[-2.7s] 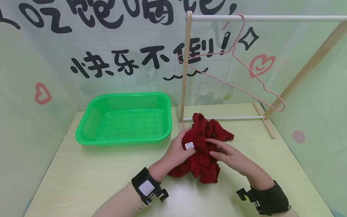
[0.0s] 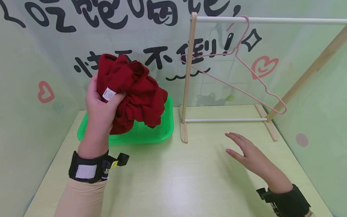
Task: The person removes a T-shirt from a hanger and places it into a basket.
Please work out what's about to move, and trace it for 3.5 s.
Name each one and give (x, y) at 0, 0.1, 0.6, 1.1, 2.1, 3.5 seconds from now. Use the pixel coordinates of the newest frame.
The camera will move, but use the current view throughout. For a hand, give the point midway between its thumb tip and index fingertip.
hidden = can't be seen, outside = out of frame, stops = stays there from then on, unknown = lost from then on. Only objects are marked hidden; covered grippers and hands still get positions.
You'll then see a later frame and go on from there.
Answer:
dark red T-shirt: (132, 92) (130, 93) (134, 109) (139, 114) (142, 121) (142, 121)
left hand: (117, 81) (116, 82) (123, 97) (130, 102) (132, 107) (160, 140)

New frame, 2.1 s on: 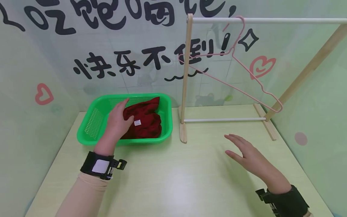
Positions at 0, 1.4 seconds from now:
left hand: (131, 107) (158, 138)

